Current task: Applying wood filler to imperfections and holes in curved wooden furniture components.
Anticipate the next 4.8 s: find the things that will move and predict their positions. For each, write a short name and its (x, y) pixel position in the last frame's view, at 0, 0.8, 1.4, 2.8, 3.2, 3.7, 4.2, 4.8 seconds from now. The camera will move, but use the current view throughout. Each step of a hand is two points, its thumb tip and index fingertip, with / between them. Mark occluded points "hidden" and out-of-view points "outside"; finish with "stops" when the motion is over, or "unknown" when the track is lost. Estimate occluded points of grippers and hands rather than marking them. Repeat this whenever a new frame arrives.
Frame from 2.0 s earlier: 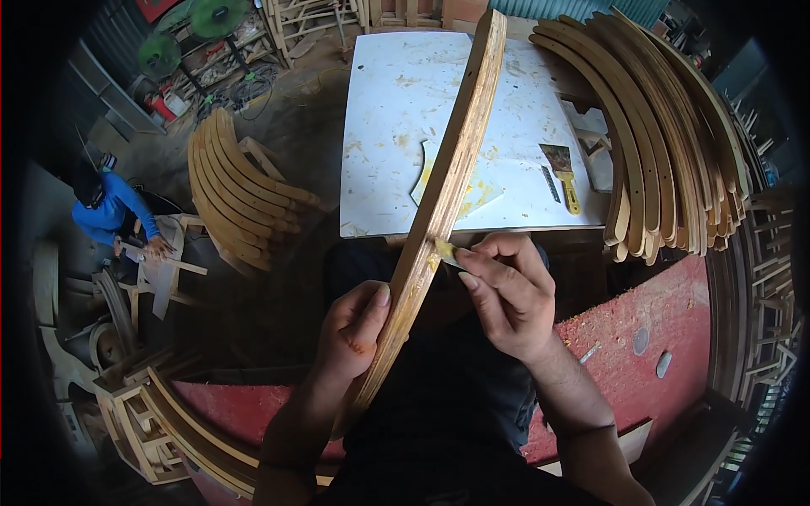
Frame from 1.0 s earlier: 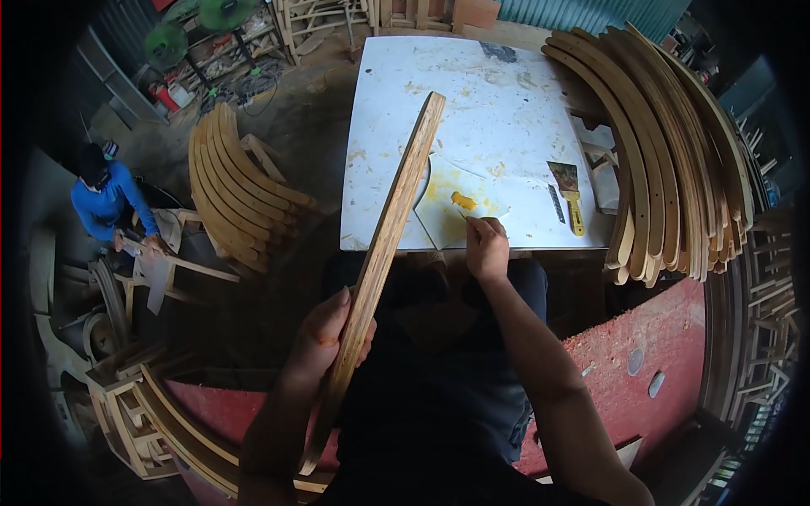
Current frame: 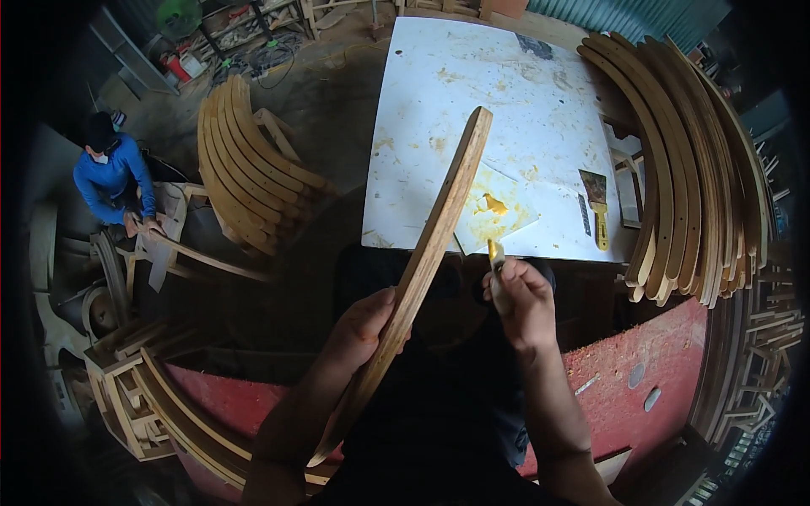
curved wooden rail: (418, 278) (454, 307) (455, 304) (457, 318) (461, 323) (457, 318) (454, 318) (449, 316)
small narrow filler knife: (495, 263) (480, 310) (467, 322) (484, 346) (494, 316) (509, 305) (490, 298) (499, 314)
left hand: (386, 290)/(413, 307) (424, 329)/(446, 339) (423, 333)/(446, 326) (430, 340)/(452, 339) (429, 344)/(451, 346) (431, 343)/(447, 326) (430, 343)/(444, 323) (428, 344)/(440, 321)
right hand: (506, 269)/(496, 268) (481, 330)/(485, 307) (471, 342)/(474, 329) (498, 358)/(490, 344) (503, 330)/(502, 315) (514, 324)/(510, 306) (492, 315)/(492, 296) (507, 326)/(505, 314)

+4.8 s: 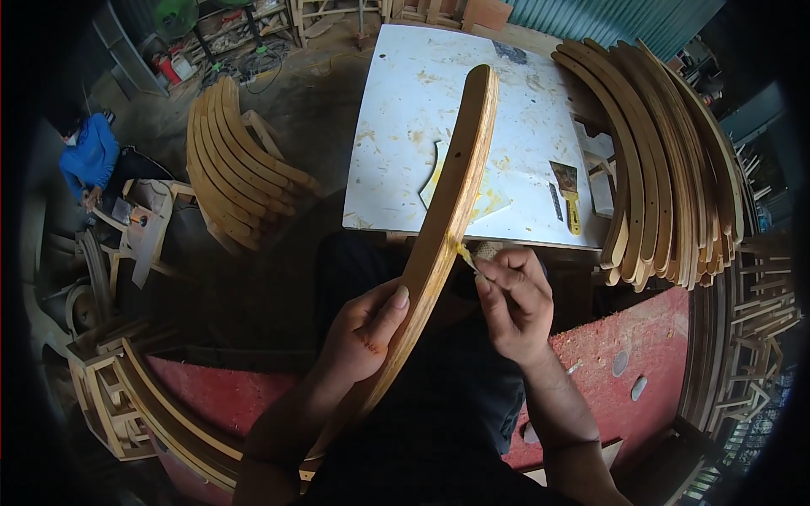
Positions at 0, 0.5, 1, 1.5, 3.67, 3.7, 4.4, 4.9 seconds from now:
curved wooden rail: (427, 272) (424, 272) (425, 272) (423, 270) (412, 263) stops
small narrow filler knife: (473, 264) (458, 271) (480, 274) (470, 243) (443, 215) (441, 215) (462, 232) (452, 239)
left hand: (406, 295)/(418, 280) (402, 295)/(414, 280) (403, 294)/(415, 278) (402, 292)/(415, 277) (397, 286)/(407, 270) (397, 285)/(406, 269) (384, 284)/(406, 283) (382, 280)/(407, 298)
right hand: (482, 279)/(478, 262) (477, 293)/(465, 271) (484, 262)/(469, 251) (474, 258)/(467, 238) (478, 226)/(451, 208) (476, 223)/(448, 207) (470, 246)/(462, 229) (465, 251)/(459, 233)

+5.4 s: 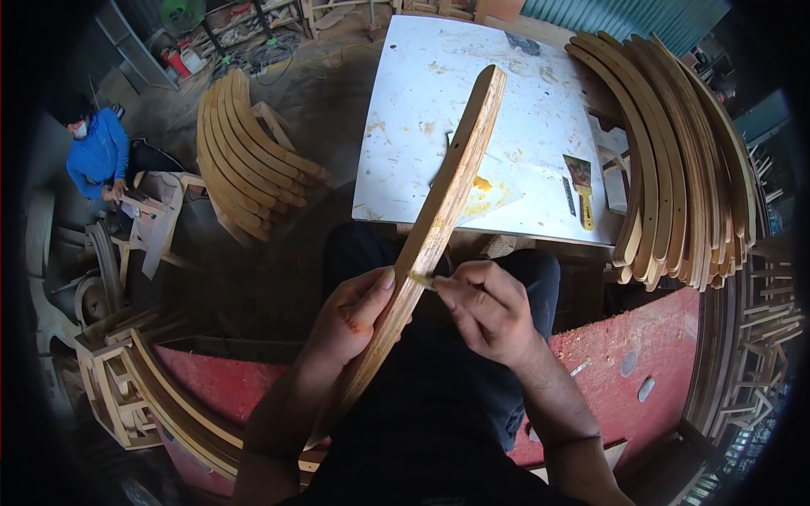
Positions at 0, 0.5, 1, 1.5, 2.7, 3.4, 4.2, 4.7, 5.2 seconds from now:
curved wooden rail: (421, 256) (427, 260) (442, 267) stops
small narrow filler knife: (430, 283) (505, 228) (523, 180) (513, 182) (542, 204) (525, 177) (501, 240) (488, 236) (487, 250)
left hand: (386, 270)/(413, 289) (389, 286)/(415, 298) (401, 293)/(427, 305) (403, 300)/(422, 297) (403, 301)/(425, 307) (405, 304)/(428, 307) (402, 298)/(423, 307) stops
right hand: (449, 295)/(442, 282) (512, 250)/(504, 225) (526, 200)/(522, 177) (518, 208)/(517, 186) (554, 200)/(538, 190) (532, 203)/(530, 180) (509, 256)/(505, 233) (497, 261)/(492, 235) (496, 275)/(491, 250)

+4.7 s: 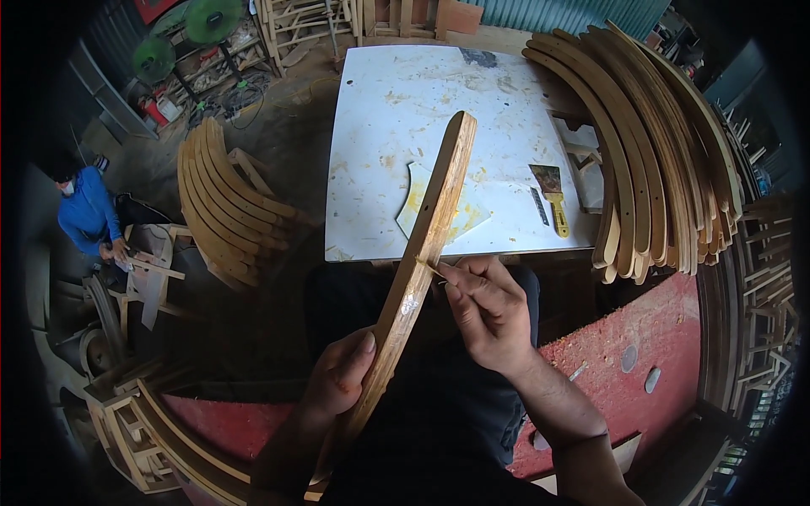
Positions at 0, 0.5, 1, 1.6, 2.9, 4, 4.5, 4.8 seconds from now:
curved wooden rail: (404, 304) (404, 304) (406, 303) (406, 303) (420, 294) (427, 295) (423, 301) (415, 296)
small narrow filler knife: (438, 272) (439, 285) (425, 265) (454, 253) (524, 219) (510, 198) (510, 218) (541, 217)
left hand: (368, 336)/(395, 338) (368, 335)/(397, 342) (377, 341)/(395, 327) (367, 335)/(397, 335) (365, 350)/(398, 355) (373, 373)/(392, 360) (371, 379)/(388, 364) (368, 374)/(385, 360)
right hand: (452, 294)/(441, 271) (453, 307)/(441, 285) (454, 275)/(435, 258) (469, 274)/(460, 253) (528, 240)/(525, 216) (521, 223)/(513, 196) (526, 254)/(517, 219) (554, 227)/(543, 216)

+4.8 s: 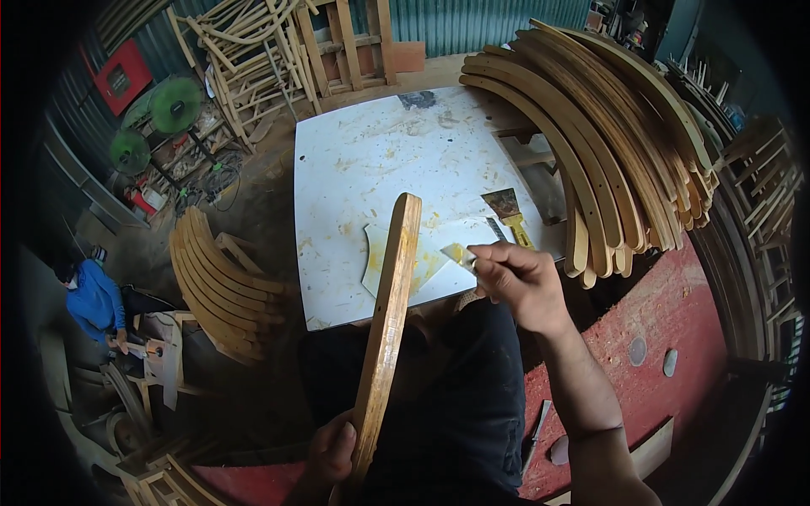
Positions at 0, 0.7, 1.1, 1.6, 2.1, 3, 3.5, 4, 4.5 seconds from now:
small narrow filler knife: (467, 259) (455, 259) (445, 215) (421, 251) (411, 283) (423, 278) (422, 246) (446, 265) (434, 267)
right hand: (481, 266)/(470, 257) (454, 249)/(448, 245) (453, 230)/(448, 209) (446, 266)/(423, 249) (429, 298)/(413, 281) (433, 293)/(420, 276) (438, 263)/(427, 243) (451, 282)/(445, 259) (445, 289)/(438, 265)

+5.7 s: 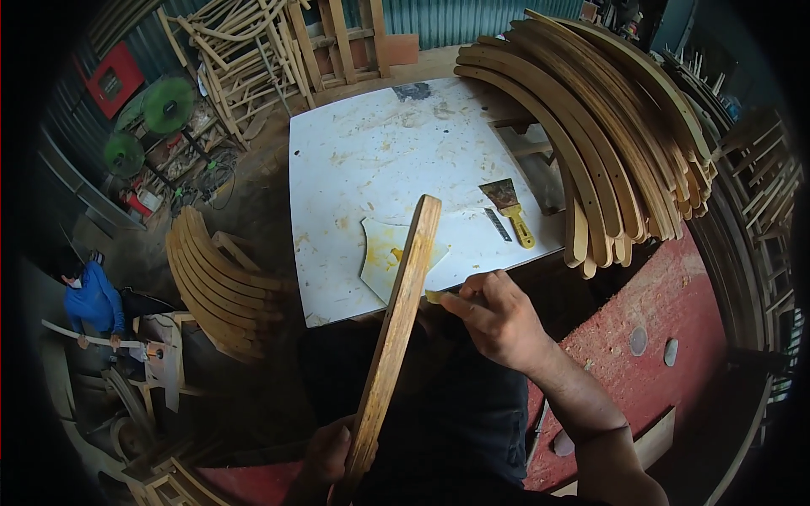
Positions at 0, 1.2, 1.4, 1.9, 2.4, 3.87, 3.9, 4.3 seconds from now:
curved wooden rail: (386, 357) (394, 360) (389, 359) (392, 397) (402, 275) (341, 246) (345, 244) (352, 230)
small narrow filler knife: (439, 299) (428, 253) (417, 316) hidden hidden (429, 278) (426, 276) (415, 258)
left hand: (341, 426)/(373, 414) (349, 425)/(373, 413) (347, 422)/(370, 410) (390, 413)/(405, 364) (412, 248)/(391, 217) (335, 334)/(355, 330) (337, 335)/(358, 329) (351, 309)/(370, 309)
right hand: (474, 307)/(450, 294) (450, 271)/(431, 254) (446, 325)/(424, 312) (724, 231)/(710, 236) (718, 368)/(666, 370) (440, 287)/(435, 279) (434, 281)/(429, 273) (423, 270)/(417, 260)

